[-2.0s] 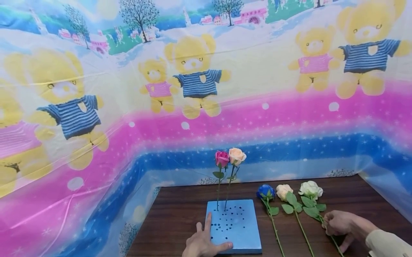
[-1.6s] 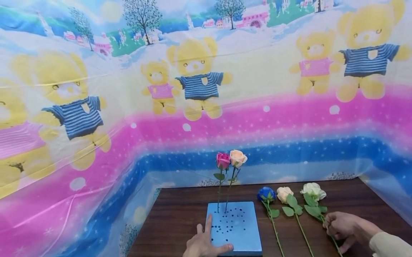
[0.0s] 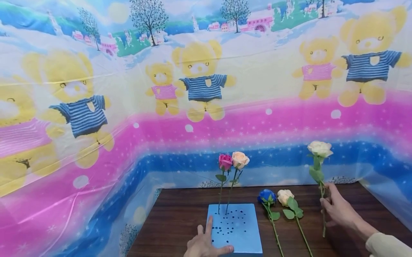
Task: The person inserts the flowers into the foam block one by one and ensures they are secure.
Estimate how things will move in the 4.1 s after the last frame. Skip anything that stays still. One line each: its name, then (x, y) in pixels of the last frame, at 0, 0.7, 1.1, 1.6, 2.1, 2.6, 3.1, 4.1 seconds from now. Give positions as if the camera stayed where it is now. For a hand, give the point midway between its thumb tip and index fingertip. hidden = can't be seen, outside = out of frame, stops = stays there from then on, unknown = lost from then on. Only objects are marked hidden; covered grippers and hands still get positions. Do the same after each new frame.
white rose: (321, 180) (319, 164) (317, 162) (303, 165) (290, 166) (277, 165) (270, 168) (260, 168)
right hand: (312, 188) (307, 180) (304, 179) (294, 181) (281, 181) (268, 182) (260, 183) (248, 184)

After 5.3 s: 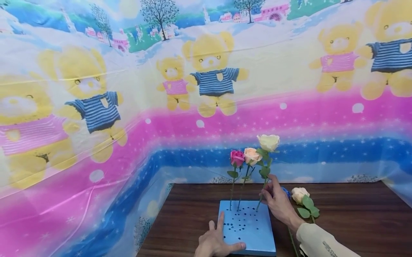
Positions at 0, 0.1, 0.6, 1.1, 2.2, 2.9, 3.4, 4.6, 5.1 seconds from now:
right hand: (257, 181) (257, 181) (254, 182) (253, 185) (260, 185) (273, 178) (293, 175) (308, 210) unknown

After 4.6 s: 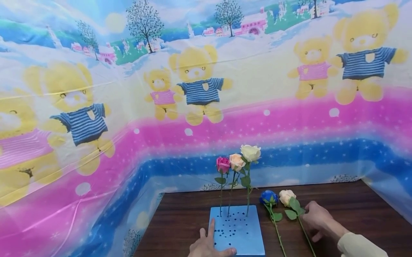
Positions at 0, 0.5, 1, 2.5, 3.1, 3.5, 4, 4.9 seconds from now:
peach rose: (298, 216) (298, 216) (298, 216) (303, 216) (302, 200) (301, 190) (299, 175) (283, 177)

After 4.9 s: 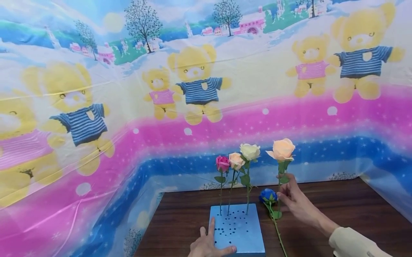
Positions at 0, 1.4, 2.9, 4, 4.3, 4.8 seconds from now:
peach rose: (282, 176) (240, 186) (224, 196) (231, 199) stops
right hand: (269, 182) (231, 189) (215, 198) (217, 201) (219, 200) (226, 199)

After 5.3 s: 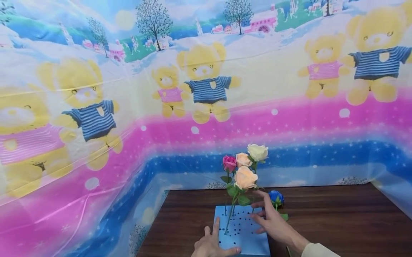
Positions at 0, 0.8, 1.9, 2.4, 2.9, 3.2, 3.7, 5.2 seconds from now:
blue rose: (281, 216) (281, 216) (281, 216) (281, 216) (282, 220) (282, 219) (284, 217) (290, 183)
right hand: (246, 198) (271, 197) (278, 216) (274, 226) (276, 226) (277, 226) (278, 226) (281, 188)

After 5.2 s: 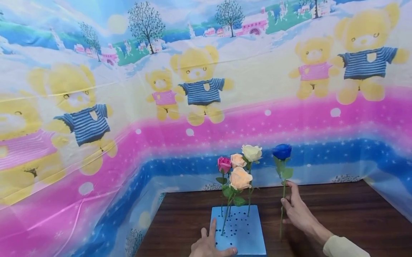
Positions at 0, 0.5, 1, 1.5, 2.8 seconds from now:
blue rose: (284, 183) (289, 177) (282, 178) (269, 184) hidden
right hand: (275, 188) (279, 184) (272, 187) (260, 191) unknown

